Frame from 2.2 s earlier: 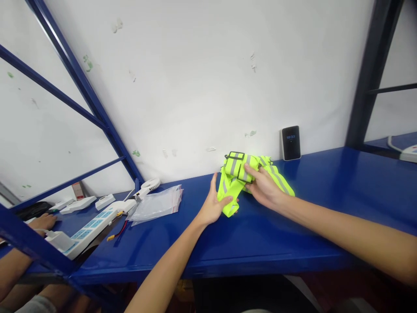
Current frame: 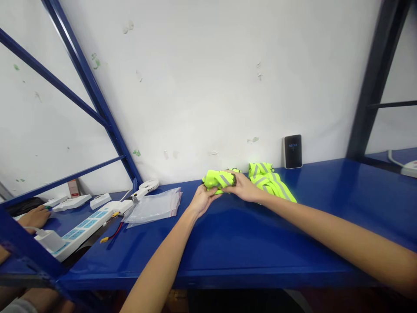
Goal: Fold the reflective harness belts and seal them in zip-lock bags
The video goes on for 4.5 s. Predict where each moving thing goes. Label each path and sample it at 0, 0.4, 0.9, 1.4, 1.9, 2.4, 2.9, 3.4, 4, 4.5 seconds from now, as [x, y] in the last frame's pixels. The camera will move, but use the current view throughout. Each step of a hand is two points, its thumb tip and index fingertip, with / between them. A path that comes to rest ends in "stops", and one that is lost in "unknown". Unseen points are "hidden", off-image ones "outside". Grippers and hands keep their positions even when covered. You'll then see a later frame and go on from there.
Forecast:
neon yellow reflective harness belt: [218, 180] [217, 189] [218, 188] [219, 190] [219, 188] [220, 190] [227, 186] [224, 194] [225, 196] [222, 199]
left hand: [220, 188]/[219, 181] [214, 187]/[217, 183] [213, 184]/[219, 181] [212, 184]/[223, 185] [213, 184]/[223, 184] [212, 186]/[222, 187] [230, 201]/[221, 189] [228, 207]/[212, 176] [225, 208]/[222, 184] [225, 208]/[221, 190]
right hand: [222, 187]/[216, 175] [227, 196]/[217, 180] [227, 199]/[213, 189] [226, 204]/[213, 189] [225, 199]/[214, 194] [227, 205]/[213, 188] [229, 190]/[226, 177] [226, 195]/[218, 178] [225, 185]/[224, 178] [223, 194]/[217, 184]

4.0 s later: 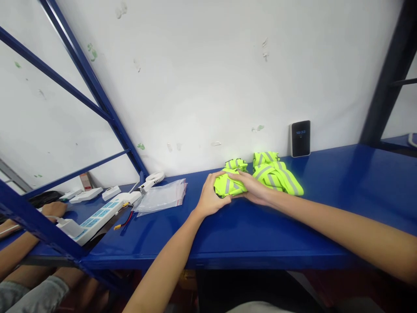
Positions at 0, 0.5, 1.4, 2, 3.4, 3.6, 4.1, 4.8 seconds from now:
neon yellow reflective harness belt: [229, 185] [226, 188] [227, 187] [221, 186] [233, 185] [236, 185] [235, 183] [237, 191]
clear zip-lock bag: hidden hidden hidden [171, 195] [196, 188] [197, 188] [197, 188] [201, 192]
left hand: [229, 197]/[226, 173] [229, 197]/[225, 180] [213, 188]/[211, 167] [183, 204]/[184, 176] [238, 201]/[233, 172] [239, 203]/[234, 173] [236, 199]/[227, 168] [243, 204]/[237, 177]
right hand: [229, 175]/[228, 168] [227, 183]/[220, 173] [227, 199]/[221, 183] [219, 195]/[215, 182] [234, 192]/[229, 177] [235, 191]/[231, 177] [234, 193]/[230, 178] [237, 183]/[229, 182]

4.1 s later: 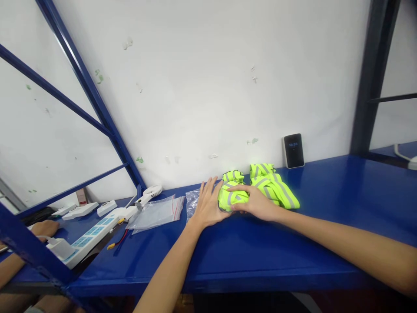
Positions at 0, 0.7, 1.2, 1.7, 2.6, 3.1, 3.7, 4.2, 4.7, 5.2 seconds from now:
neon yellow reflective harness belt: [232, 197] [234, 206] [235, 205] [234, 210] [206, 210] [228, 246] [223, 236] [223, 236] [230, 240] [231, 236]
clear zip-lock bag: [194, 203] [199, 207] [200, 207] [205, 205] [211, 208] [228, 246] [223, 236] [223, 233] [230, 237] [230, 234]
left hand: [234, 213]/[223, 182] [241, 220]/[234, 190] [240, 221]/[235, 190] [242, 220]/[240, 193] [246, 213]/[241, 182] [230, 208]/[230, 217] [222, 204]/[224, 202] [224, 215]/[228, 212] [223, 205]/[224, 204] [220, 203]/[218, 205]
right hand: [231, 208]/[227, 192] [233, 198]/[226, 196] [238, 194]/[234, 185] [232, 206]/[235, 199] [235, 211]/[227, 213] [242, 185]/[236, 197] [235, 207]/[234, 209] [229, 215]/[227, 204] [229, 203]/[230, 210] [235, 206]/[235, 206]

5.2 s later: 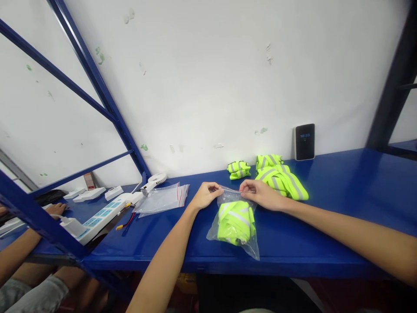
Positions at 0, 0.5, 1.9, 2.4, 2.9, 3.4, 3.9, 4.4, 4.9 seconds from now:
neon yellow reflective harness belt: [236, 223] [238, 227] [234, 222] [235, 222] [234, 223] [231, 224] [231, 221] [189, 165] [184, 176]
clear zip-lock bag: [235, 221] [237, 226] [233, 220] [233, 221] [234, 219] [231, 220] [231, 218] [192, 161] [188, 176]
left hand: [225, 191]/[223, 193] [233, 191]/[234, 189] [223, 185]/[226, 187] [224, 185]/[225, 188] [224, 184]/[224, 186] [218, 181]/[218, 185] [214, 183]/[217, 182] [163, 171]/[167, 170] [182, 199]/[179, 189]
right hand: [241, 194]/[241, 194] [242, 195]/[239, 195] [227, 190]/[229, 191] [226, 189]/[227, 190] [234, 188]/[239, 192] [249, 192]/[259, 195] [246, 190]/[256, 196] [211, 147]/[206, 151] [225, 164]/[225, 163]

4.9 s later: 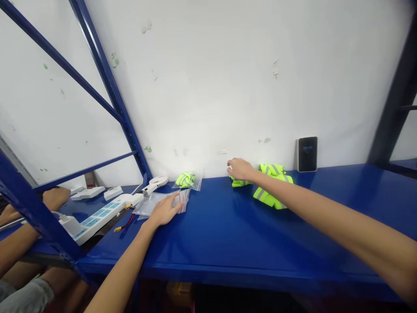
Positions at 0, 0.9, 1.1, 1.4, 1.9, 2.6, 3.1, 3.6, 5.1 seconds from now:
neon yellow reflective harness belt: [240, 180] [244, 229] [245, 227] [248, 230] [245, 235] [252, 240] [249, 239] [256, 237] [258, 227]
clear zip-lock bag: [166, 203] [179, 212] [183, 211] stops
left hand: [183, 203]/[180, 193] [212, 204]/[219, 198] [219, 193]/[235, 195] [226, 207]/[237, 203] [228, 201]/[236, 197] [234, 216]/[238, 187] [230, 195]/[230, 194] [216, 186]/[227, 200] [240, 187]/[243, 182]
right hand: [228, 170]/[228, 169] [254, 231]/[230, 209] [255, 227]/[230, 206] [257, 224]/[235, 208] [245, 212]/[240, 207] [247, 197]/[241, 188] [244, 210]/[243, 201] [248, 192]/[251, 195] [249, 188]/[245, 181]

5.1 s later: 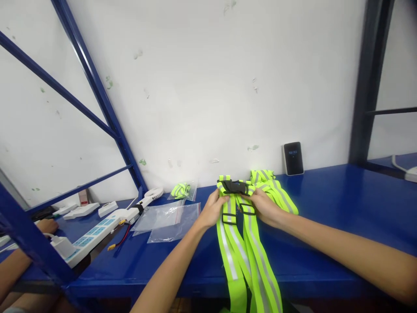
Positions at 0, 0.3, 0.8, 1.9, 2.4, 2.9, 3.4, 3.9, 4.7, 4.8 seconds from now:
neon yellow reflective harness belt: [242, 235] [242, 235] [244, 237] [245, 244] [245, 248] stops
left hand: [230, 196]/[232, 190] [230, 198]/[231, 195] [232, 201]/[235, 199] [234, 205]/[233, 197] [233, 206]/[232, 198] [234, 202]/[236, 197] [233, 202]/[235, 194] [234, 204]/[230, 194] [234, 207]/[224, 190] [235, 208]/[223, 188]
right hand: [238, 196]/[234, 190] [236, 200]/[235, 195] [237, 197]/[234, 193] [239, 203]/[233, 197] [239, 205]/[232, 197] [239, 205]/[232, 197] [238, 209]/[233, 197] [236, 203]/[233, 199] [244, 203]/[236, 189] [243, 202]/[236, 187]

